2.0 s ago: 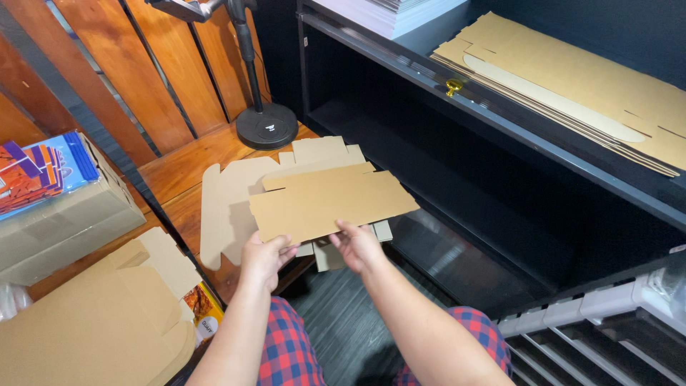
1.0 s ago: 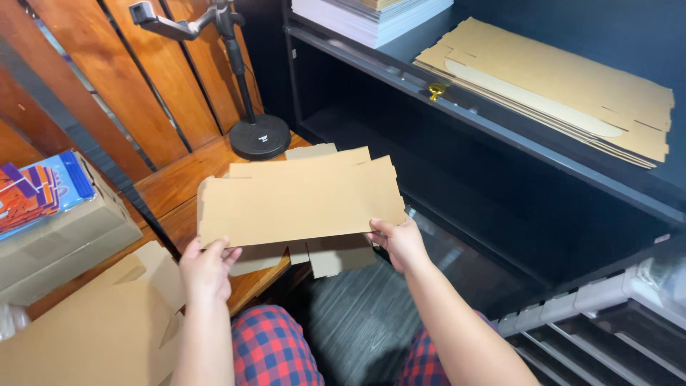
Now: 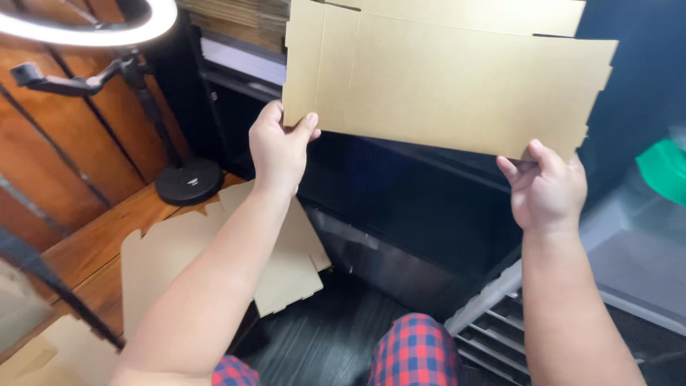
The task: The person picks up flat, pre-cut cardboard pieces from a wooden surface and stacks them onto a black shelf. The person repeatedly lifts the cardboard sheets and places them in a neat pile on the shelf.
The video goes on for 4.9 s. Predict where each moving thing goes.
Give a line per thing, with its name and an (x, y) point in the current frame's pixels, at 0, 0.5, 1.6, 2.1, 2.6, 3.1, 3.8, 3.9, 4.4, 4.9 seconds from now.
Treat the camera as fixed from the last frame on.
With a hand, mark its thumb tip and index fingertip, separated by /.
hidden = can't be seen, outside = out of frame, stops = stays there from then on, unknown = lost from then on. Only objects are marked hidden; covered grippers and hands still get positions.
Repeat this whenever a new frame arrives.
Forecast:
pre-cut brown cardboard sheet: (442, 77) (439, 65) (430, 94) (426, 99) (429, 98) (428, 99) (431, 107) stops
left hand: (311, 117)/(306, 114) (341, 74)/(332, 66) (343, 84)/(326, 70) (342, 87)/(326, 76) (341, 87)/(331, 82) (341, 90)/(331, 84) (271, 198)/(271, 198) (239, 227)/(239, 225) (209, 291)/(200, 278) (206, 298)/(199, 283)
right hand: (529, 145)/(545, 120) (519, 116)/(540, 100) (508, 125)/(510, 121) (507, 130)/(511, 125) (504, 137)/(508, 133) (503, 143)/(508, 137) (531, 136)/(540, 121) (532, 138)/(537, 128) (376, 194)/(374, 188) (314, 256)/(322, 243)

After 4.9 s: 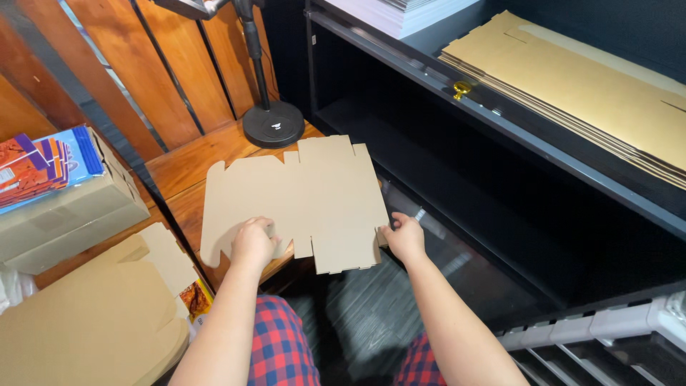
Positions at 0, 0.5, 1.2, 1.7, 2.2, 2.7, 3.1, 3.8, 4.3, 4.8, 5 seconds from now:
pre-cut brown cardboard sheet: (295, 204) (297, 206) (297, 205) (300, 202) (301, 203) (313, 198) (326, 203) (314, 203) (302, 207) (306, 212) (307, 211)
left hand: (275, 240)/(271, 223) (276, 238)/(272, 223) (277, 238)/(271, 224) (276, 238)/(272, 224) (275, 238)/(270, 225) (270, 227)/(262, 218) (283, 229)/(279, 218) (284, 230)/(273, 215) (257, 202)/(265, 207) (282, 228)/(271, 213) (281, 227)/(271, 214)
right hand: (382, 227)/(393, 216) (377, 235)/(391, 225) (381, 239)/(392, 229) (392, 217)/(396, 212) (364, 225)/(371, 220) (384, 216)/(392, 206) (414, 227)/(423, 218) (367, 229)/(375, 210) (318, 246)/(321, 227) (352, 230)/(354, 222) (352, 229)/(353, 219)

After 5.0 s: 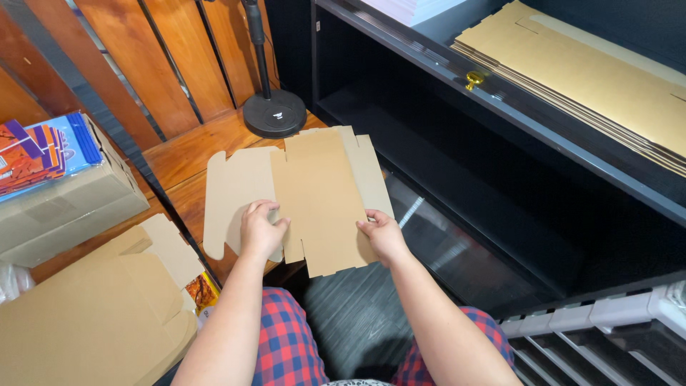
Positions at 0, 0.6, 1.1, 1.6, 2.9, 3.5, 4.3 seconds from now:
pre-cut brown cardboard sheet: (311, 204) (330, 216) (326, 184) (297, 174) (552, 114) (665, 77) (629, 66)
left hand: (288, 220)/(277, 207) (270, 193)/(260, 197) (266, 176)/(253, 174) (247, 180)/(231, 183) (438, 137)/(401, 114) (522, 58)/(547, 46) (525, 35)/(535, 30)
right hand: (360, 222)/(360, 212) (391, 235)/(386, 221) (461, 194)/(411, 194) (368, 214)/(380, 209) (653, 216)/(673, 172) outside outside

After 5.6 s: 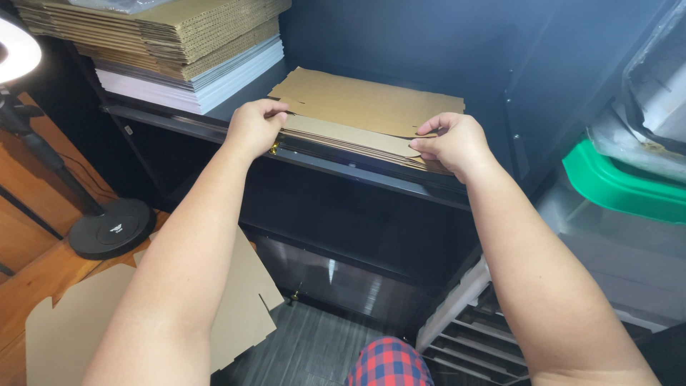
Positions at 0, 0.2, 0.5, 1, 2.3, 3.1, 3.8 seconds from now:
left hand: (281, 114)/(287, 107) (286, 116)/(291, 112) (287, 118)/(287, 116) (328, 141)/(335, 127) (344, 157)/(335, 135) stops
right hand: (412, 147)/(419, 134) (412, 148)/(419, 136) (413, 146)/(423, 129) (376, 154)/(373, 137) (355, 162)/(371, 142) stops

